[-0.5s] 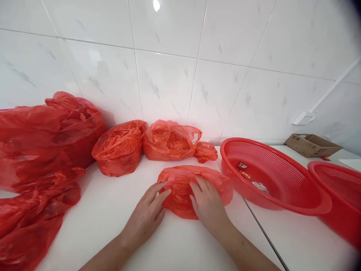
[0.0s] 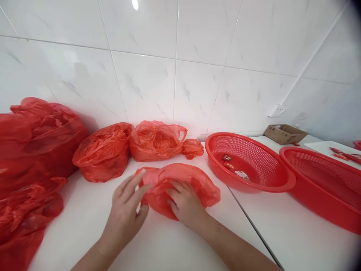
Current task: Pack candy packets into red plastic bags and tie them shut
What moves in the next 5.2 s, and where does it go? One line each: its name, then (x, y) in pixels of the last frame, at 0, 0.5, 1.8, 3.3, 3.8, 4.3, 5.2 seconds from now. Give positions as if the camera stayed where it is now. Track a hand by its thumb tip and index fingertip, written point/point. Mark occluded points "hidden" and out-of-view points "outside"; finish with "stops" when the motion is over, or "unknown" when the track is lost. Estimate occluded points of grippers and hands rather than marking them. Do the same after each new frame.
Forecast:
red plastic bag: (178, 188) (181, 190) (174, 195) (167, 199) (168, 202) (172, 204) (169, 198)
red perforated plastic basket: (248, 164) (248, 164) (248, 164) (248, 164) (248, 164) (273, 193) (269, 193)
white and red candy packets: (241, 175) (241, 175) (241, 175) (241, 175) (263, 194) (282, 211) (178, 196)
left hand: (140, 200)/(149, 190) (187, 192)/(189, 199) (148, 186)/(145, 180) (137, 185)/(137, 185) (140, 186)/(138, 186) (142, 186)/(140, 188) (135, 182)/(136, 184)
right hand: (171, 199)/(166, 193) (176, 209)/(171, 211) (207, 186)/(199, 181) (231, 191)/(223, 169) unknown

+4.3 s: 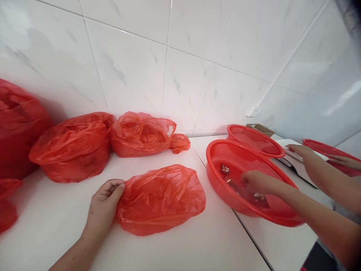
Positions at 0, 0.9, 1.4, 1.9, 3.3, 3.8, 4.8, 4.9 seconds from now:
red plastic bag: (161, 200) (158, 194) (155, 195) (156, 195) (157, 195) (153, 198) (157, 198) (157, 198)
white and red candy packets: (258, 196) (167, 191) stops
red and gold candy packets: (232, 184) hidden hidden (227, 166) (143, 200) stops
small dark red candy packet: (225, 169) (225, 169) (225, 169) hidden hidden (168, 173) (155, 185) (155, 185)
left hand: (127, 184)/(125, 185) (119, 180)/(119, 182) (122, 181)/(121, 181) (124, 180)/(123, 182) (125, 180)/(124, 182) (124, 180)/(124, 184) (124, 180)/(123, 182) (120, 179)/(121, 179)
right hand: (247, 188)/(249, 187) (183, 165)/(179, 161) unknown

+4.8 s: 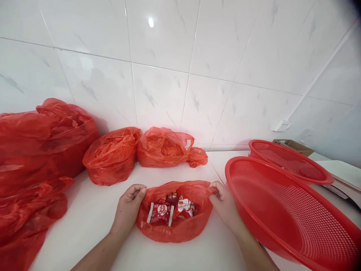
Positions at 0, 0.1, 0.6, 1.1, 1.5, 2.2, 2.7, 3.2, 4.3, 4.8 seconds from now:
red plastic bag: (175, 212) (175, 211) (173, 214) (179, 204) (179, 211) (174, 207) (174, 209) (173, 208) (179, 192) (172, 203)
left hand: (147, 188)/(146, 189) (145, 186)/(145, 187) (152, 199)/(149, 183) (152, 173)/(152, 164) (158, 217)/(155, 191) (146, 204)/(147, 199) (142, 200)/(140, 206) (142, 200)/(140, 205) (132, 155)/(126, 141) (148, 230)/(132, 185)
right hand: (211, 195)/(210, 194) (210, 192)/(210, 192) (204, 194)/(202, 192) (207, 190)/(204, 191) (214, 186)/(206, 190) (212, 184)/(204, 190) (212, 185)/(204, 189) (212, 185)/(205, 190) (229, 139)/(222, 132) (193, 226)/(203, 176)

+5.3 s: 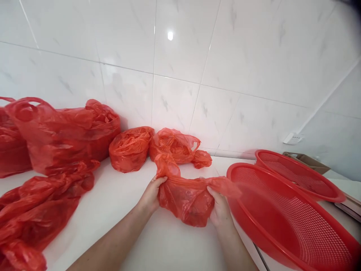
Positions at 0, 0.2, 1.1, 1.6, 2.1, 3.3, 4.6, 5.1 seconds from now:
red plastic bag: (187, 198) (186, 202) (189, 212) (182, 216) (185, 217) (195, 210) (153, 197) (99, 195)
left hand: (168, 179)/(168, 176) (167, 184)/(172, 182) (188, 209)/(185, 184) (177, 190)/(183, 187) (181, 196)/(183, 184) (191, 222)/(199, 216) (139, 199)/(149, 190) unknown
right hand: (208, 186)/(204, 182) (209, 187)/(206, 186) (190, 189)/(187, 197) (183, 199)/(178, 195) (184, 206)/(182, 199) (205, 186)/(201, 181) (204, 190)/(203, 186) (204, 188)/(201, 185)

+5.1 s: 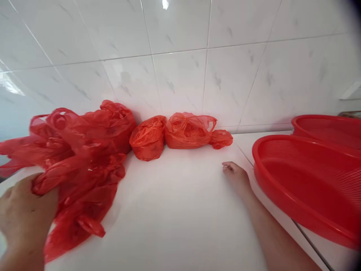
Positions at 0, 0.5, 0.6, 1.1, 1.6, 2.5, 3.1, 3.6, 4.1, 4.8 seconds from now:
red plastic bag: (127, 179) (83, 179) stops
red plastic bag: (221, 139) (221, 139) (221, 139) (221, 139) (221, 136) (195, 168) (192, 164) (193, 162) (194, 158) (200, 161)
right hand: (226, 167)/(222, 165) (221, 156)/(229, 142) (220, 154)/(227, 140) (216, 155)/(223, 143) (217, 147)/(224, 135) (201, 177)/(203, 178) (228, 158)/(225, 157) (220, 161)/(217, 158) (228, 162)/(229, 159) (230, 156)/(227, 159)

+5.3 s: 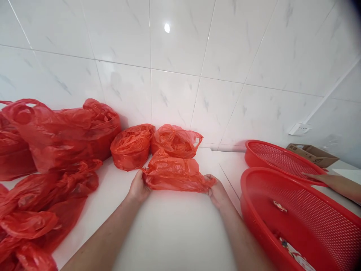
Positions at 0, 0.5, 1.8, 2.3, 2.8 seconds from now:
red plastic bag: (176, 174) (174, 175) (190, 182) (193, 194) (197, 218)
left hand: (149, 169)/(150, 169) (153, 172)/(150, 176) (166, 183)/(169, 188) (159, 164)/(162, 165) (205, 218)/(205, 219)
right hand: (204, 178)/(206, 180) (195, 189)/(196, 174) (196, 190)/(191, 185) unknown

